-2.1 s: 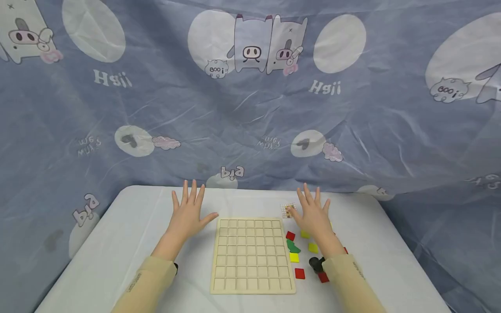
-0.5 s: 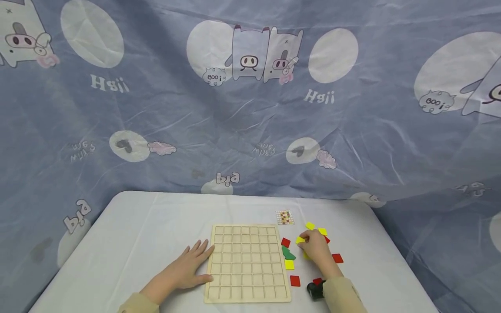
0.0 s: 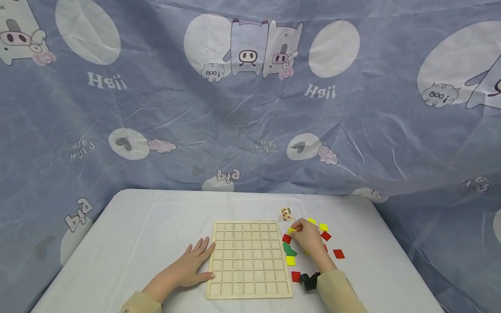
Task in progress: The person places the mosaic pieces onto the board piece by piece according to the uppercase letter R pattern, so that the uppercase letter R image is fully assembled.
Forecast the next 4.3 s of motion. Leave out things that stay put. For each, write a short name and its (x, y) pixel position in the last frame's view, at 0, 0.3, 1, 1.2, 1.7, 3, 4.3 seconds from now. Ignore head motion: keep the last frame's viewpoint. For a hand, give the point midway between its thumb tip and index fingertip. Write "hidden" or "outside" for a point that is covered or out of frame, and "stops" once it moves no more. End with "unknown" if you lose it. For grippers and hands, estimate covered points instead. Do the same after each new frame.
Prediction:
yellow square tile: (291, 230) (260, 229) (238, 235) stops
red square tile: (287, 238) (287, 238) (287, 238) (287, 238) (287, 238) (286, 234) (247, 235)
right hand: (296, 233) (266, 229) (243, 233) (243, 233) (251, 229) (290, 236) (252, 234)

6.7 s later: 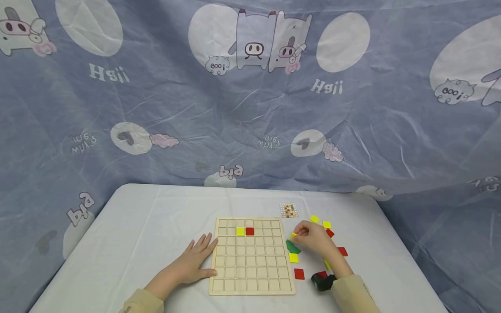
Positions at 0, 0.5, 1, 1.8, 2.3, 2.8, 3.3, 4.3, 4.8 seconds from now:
yellow square tile: (294, 235) (261, 230) stops
green quarter-circle tile: (290, 244) (290, 244) (290, 244) (290, 244) (290, 243) (289, 242) (284, 229) (266, 230) (267, 232)
right hand: (300, 238) (266, 228) (264, 231) (295, 242) (293, 245) (294, 244) (287, 228) (272, 231) (283, 226)

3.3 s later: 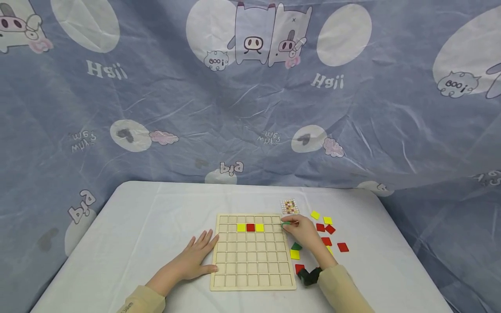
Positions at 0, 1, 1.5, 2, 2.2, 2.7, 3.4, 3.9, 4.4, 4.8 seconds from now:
green quarter-circle tile: (285, 225) (267, 227) stops
red square tile: (326, 242) (326, 242) (326, 242) (326, 242) (325, 240) (326, 239) (285, 234) (270, 237) stops
right hand: (288, 224) (273, 228) (284, 223) (324, 231) (329, 239) (330, 241) (292, 232) (277, 234) (277, 234) (295, 236)

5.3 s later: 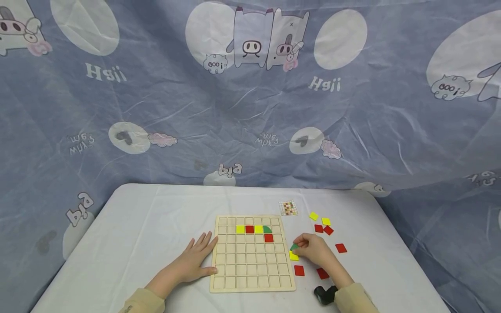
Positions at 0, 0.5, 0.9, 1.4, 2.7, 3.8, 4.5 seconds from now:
green quarter-circle tile: (294, 247) (293, 248) (293, 247) (278, 243) (269, 248) stops
yellow square tile: (294, 256) (294, 256) (294, 256) (294, 256) (294, 256) (295, 257) (274, 240)
right hand: (300, 249) (298, 250) (296, 248) (283, 242) (280, 243) (298, 259) (281, 239)

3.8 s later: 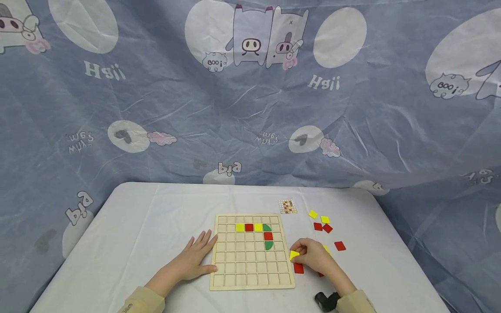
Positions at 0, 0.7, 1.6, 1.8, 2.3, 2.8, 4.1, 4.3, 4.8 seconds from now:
yellow square tile: (294, 255) (273, 238) (260, 246) stops
red square tile: (298, 269) (298, 269) (298, 269) (298, 269) (298, 269) (299, 267) (267, 242) (257, 241) (251, 245)
right hand: (297, 257) (280, 238) (265, 244) (268, 241) (294, 250) (302, 269) (273, 241) (264, 240) (255, 244)

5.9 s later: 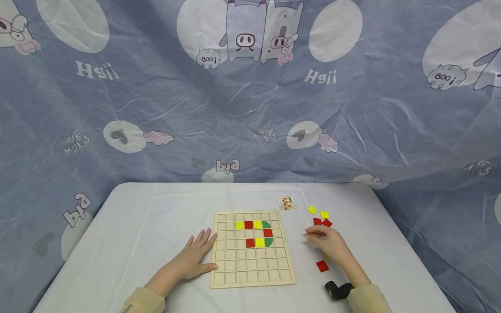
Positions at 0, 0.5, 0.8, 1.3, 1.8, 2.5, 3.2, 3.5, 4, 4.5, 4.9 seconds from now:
yellow square tile: (323, 244) (323, 244) (323, 244) (316, 239) (274, 239) (241, 243) stops
right hand: (311, 236) (328, 245) (327, 247) (319, 241) (279, 237) (246, 241) (247, 241) (262, 236) (302, 251) (324, 268) (322, 268)

